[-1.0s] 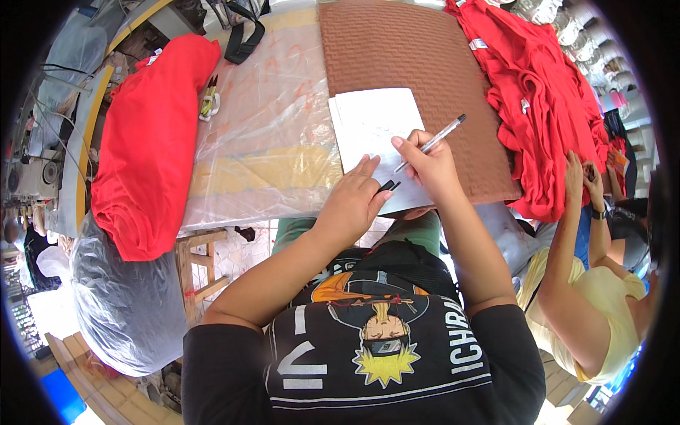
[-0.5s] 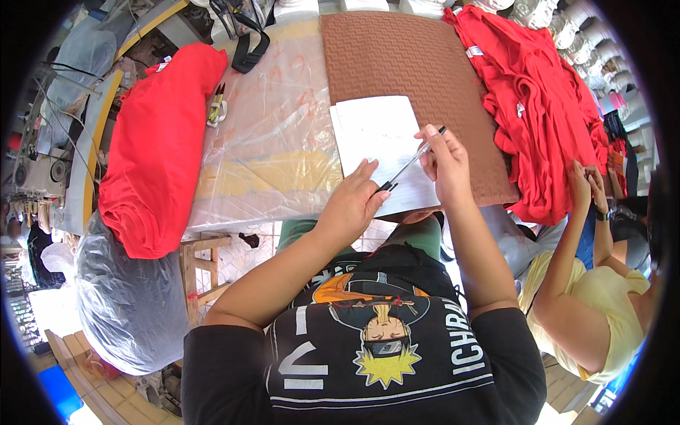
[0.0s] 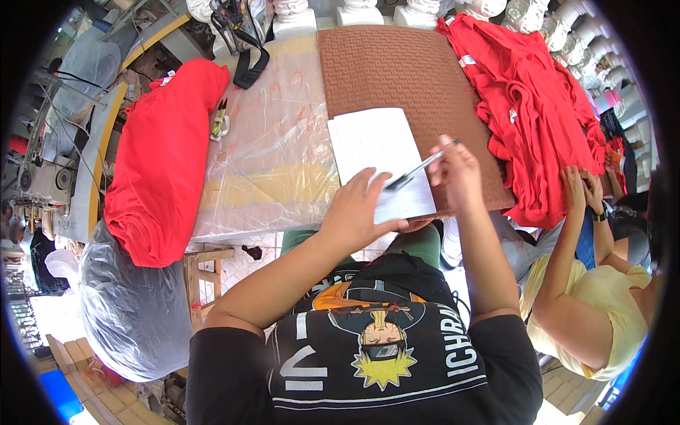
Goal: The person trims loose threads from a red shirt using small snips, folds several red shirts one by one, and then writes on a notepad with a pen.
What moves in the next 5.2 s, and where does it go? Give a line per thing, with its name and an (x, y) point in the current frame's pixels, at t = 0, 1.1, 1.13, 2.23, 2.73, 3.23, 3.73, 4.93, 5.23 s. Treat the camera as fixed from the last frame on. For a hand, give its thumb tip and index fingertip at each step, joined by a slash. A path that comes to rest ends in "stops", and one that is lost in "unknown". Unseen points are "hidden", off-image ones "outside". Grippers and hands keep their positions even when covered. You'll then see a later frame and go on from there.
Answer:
white paper notepad: (380, 163) (380, 163) (380, 163) (386, 166) (386, 165) (405, 152) (414, 141) (365, 141) (345, 131)
clear pen with black cap: (422, 166) (438, 106) (433, 100) (368, 109) (368, 120) (379, 130) (398, 148) (345, 103) (325, 100)
left hand: (397, 222)/(387, 174) (341, 162)/(331, 164) (328, 132)/(320, 132) (356, 118)/(353, 106) (356, 115)/(352, 103) (365, 135)/(368, 117) (386, 176)/(406, 160) (318, 93)/(333, 86) (331, 124)/(338, 122)
right hand: (445, 139)/(437, 152) (440, 128)/(434, 115) (438, 122)/(432, 109) (384, 129)/(369, 129) (372, 142)/(369, 152) (378, 156)/(385, 163) (390, 172)/(379, 164) (386, 120)/(379, 113) (364, 124)/(366, 105)

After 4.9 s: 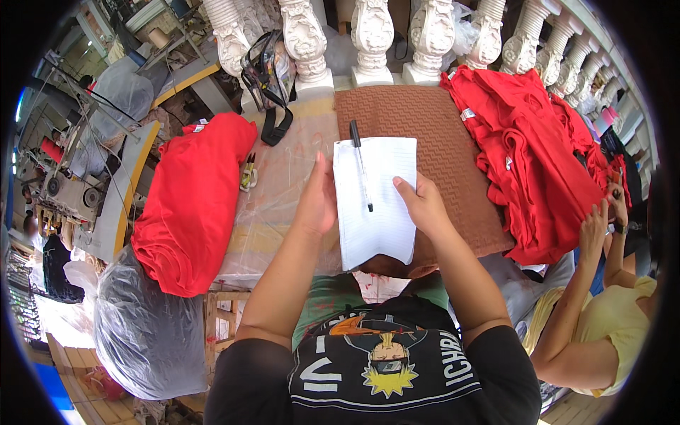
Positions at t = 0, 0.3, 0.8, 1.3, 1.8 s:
white paper notepad: (376, 200) (361, 192) (351, 180) (363, 139) (343, 74)
clear pen with black cap: (361, 166) (344, 162) (326, 135) hidden hidden
left hand: (339, 158)/(351, 150) (349, 183)/(355, 181) (359, 176)/(358, 169) (352, 181)/(344, 168) (327, 215)/(322, 195)
right hand: (395, 179)/(390, 173) (377, 184)/(379, 166) (359, 235)/(363, 187) (389, 167)/(381, 143) (356, 88)/(356, 78)

